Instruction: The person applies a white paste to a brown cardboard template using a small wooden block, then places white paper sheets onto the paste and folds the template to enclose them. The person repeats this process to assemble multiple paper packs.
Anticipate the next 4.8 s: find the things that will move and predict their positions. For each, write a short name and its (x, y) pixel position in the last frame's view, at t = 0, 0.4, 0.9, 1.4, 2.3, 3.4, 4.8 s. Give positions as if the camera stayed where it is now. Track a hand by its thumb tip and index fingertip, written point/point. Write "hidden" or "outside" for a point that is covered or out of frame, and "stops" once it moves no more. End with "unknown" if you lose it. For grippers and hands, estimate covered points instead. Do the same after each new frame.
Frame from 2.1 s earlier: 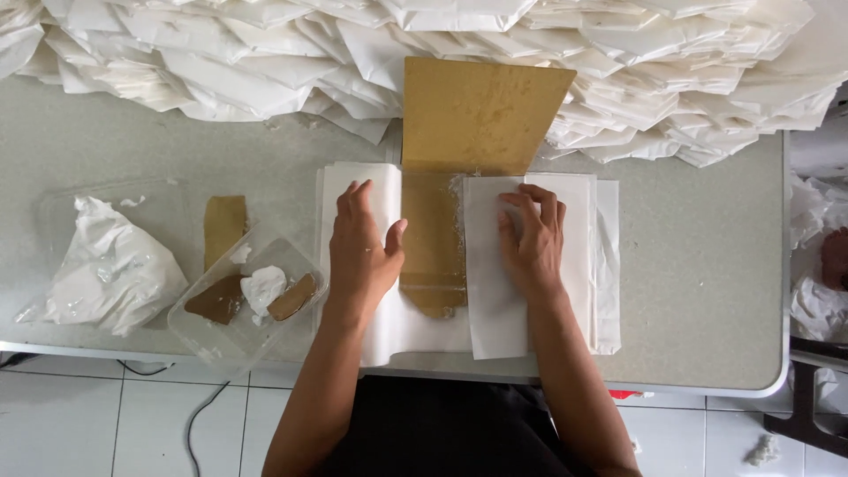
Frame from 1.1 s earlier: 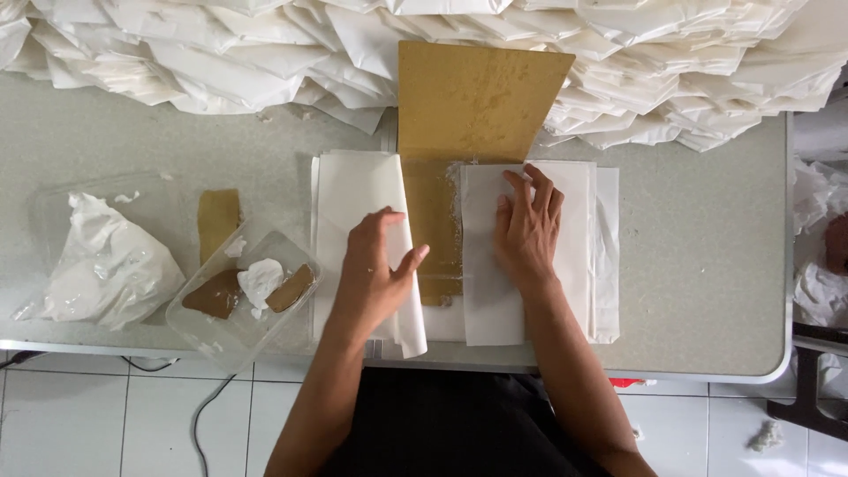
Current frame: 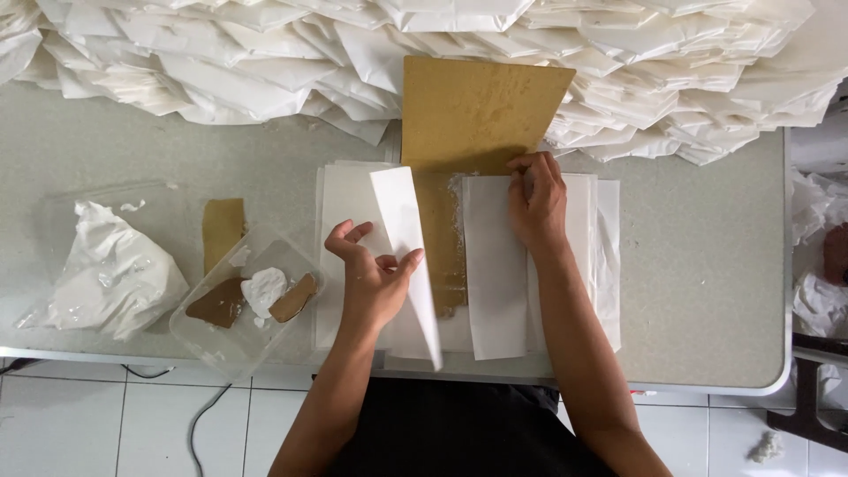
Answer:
left hand: (420, 256)/(355, 227) (387, 251)/(348, 217) (365, 252)/(351, 220) (408, 252)/(401, 230) (469, 253)/(465, 231) (449, 270)/(461, 258) (450, 237)/(442, 232)
right hand: (519, 177)/(513, 171) (516, 179)/(515, 169) (519, 179)/(517, 167) (518, 181)/(518, 168) (516, 183)/(518, 170) (490, 224)/(499, 214) (502, 248)/(498, 235)

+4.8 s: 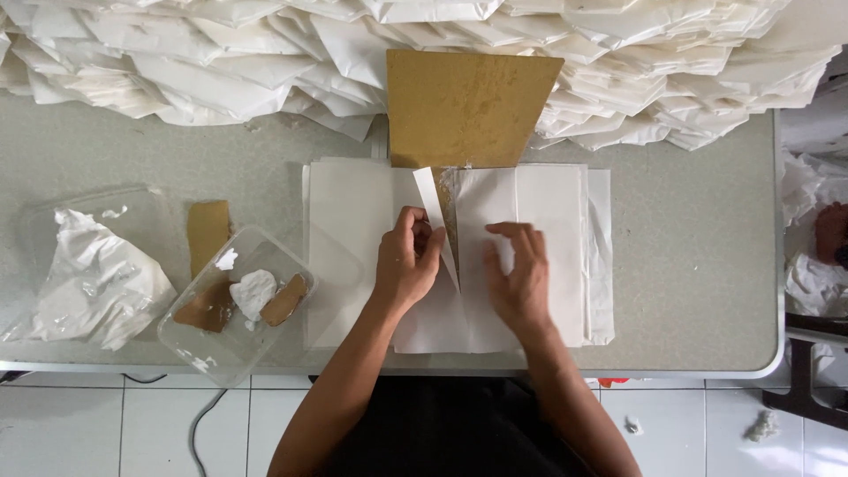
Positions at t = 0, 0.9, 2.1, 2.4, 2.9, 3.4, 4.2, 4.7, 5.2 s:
left hand: (438, 234)/(431, 229) (428, 222)/(430, 217) (455, 231)/(447, 213) (458, 246)/(459, 232) (445, 270)/(463, 232) (451, 260)/(461, 221) (451, 261)/(466, 229) (455, 314)/(469, 283) (453, 256)/(462, 225)
right hand: (490, 243)/(486, 230) (476, 244)/(470, 205) (484, 218)/(484, 175) (500, 211)/(502, 175) stops

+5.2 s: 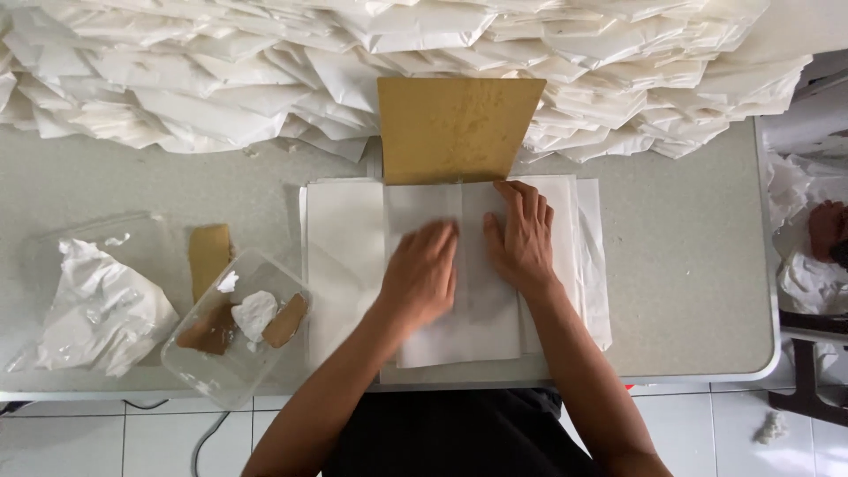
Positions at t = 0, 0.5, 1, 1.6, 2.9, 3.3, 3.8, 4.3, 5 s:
brown folding cardboard template: (450, 151) (450, 151) (450, 151) (450, 151) (450, 151) (450, 151) (450, 151) (452, 141) (449, 213)
left hand: (450, 266)/(458, 235) (417, 263)/(407, 227) (406, 243)/(394, 205) (413, 272)/(401, 236) (435, 237)/(443, 222) (467, 297)/(464, 231) (469, 361)/(473, 262) (483, 371)/(474, 256) (389, 243)/(380, 221)
right hand: (493, 220)/(498, 188) (492, 216)/(497, 185) (490, 216)/(496, 186) (493, 216)/(497, 186) (461, 224)/(461, 236) (486, 210)/(484, 212) (488, 211)/(484, 211) (491, 181)/(519, 146) (501, 202)/(519, 188)

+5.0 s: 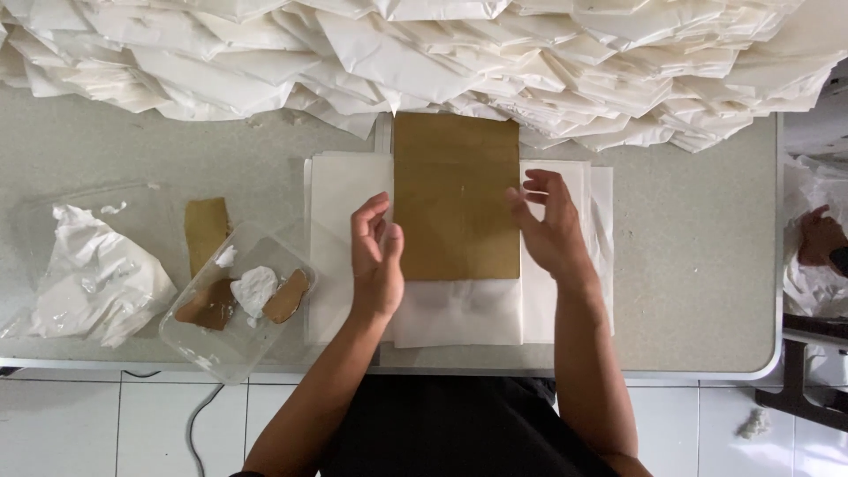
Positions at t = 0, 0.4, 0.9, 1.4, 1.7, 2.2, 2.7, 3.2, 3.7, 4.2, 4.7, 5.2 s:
brown folding cardboard template: (457, 196) (464, 225) (427, 197) (438, 260) (445, 297) (446, 305) (447, 308) (440, 310) (446, 296) stops
white paper sheet: (457, 294) (449, 340) (498, 311) (523, 165) (479, 185) (474, 192) (473, 194) (460, 193) (455, 174) (439, 178) (446, 182) (445, 182)
left hand: (396, 224)/(387, 202) (395, 220)/(374, 201) (364, 202)/(401, 191) (380, 209)/(412, 217) (393, 225)/(401, 230) (405, 208)/(404, 211) (404, 169)/(406, 182) (396, 194)/(390, 216) (390, 124)/(382, 124) (456, 214)/(452, 195) (479, 236)/(492, 213) (493, 239)/(505, 200)
right hand: (513, 188)/(531, 174) (512, 206)/(520, 180) (507, 168)/(514, 140) (355, 275)/(385, 267) (357, 326)/(365, 312) (361, 329)/(364, 323) (358, 333)/(362, 327) (352, 339)/(359, 332) (364, 332)/(372, 323) (431, 295)/(449, 293) (504, 225)/(499, 217) (512, 224)/(511, 199)

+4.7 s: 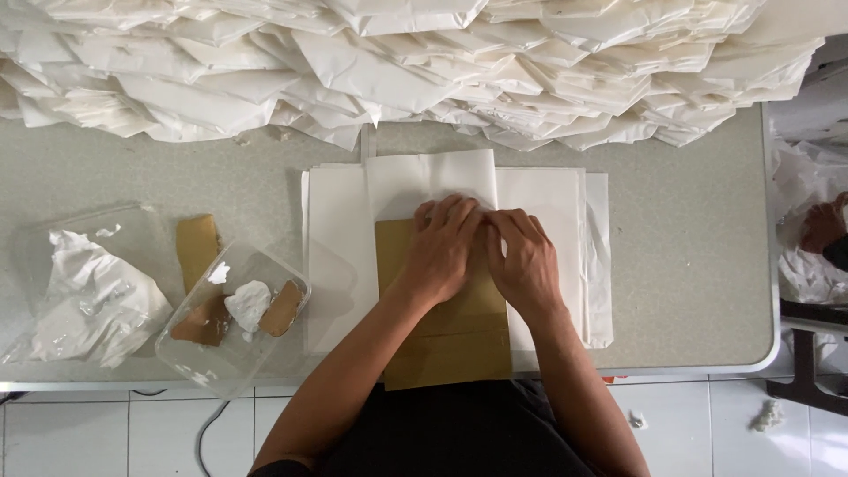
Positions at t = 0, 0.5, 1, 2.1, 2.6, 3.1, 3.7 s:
left hand: (467, 241)/(479, 218) (481, 243)/(492, 204) (480, 244)/(490, 204) (468, 259)/(459, 221) (468, 261)/(459, 223) (469, 261)/(459, 223) (465, 261)/(453, 230)
right hand: (491, 229)/(485, 221) (499, 228)/(497, 203) (501, 200)/(492, 170) (441, 167)/(439, 156) (428, 174)/(423, 156) (423, 161)/(424, 161) (401, 162)/(429, 169)

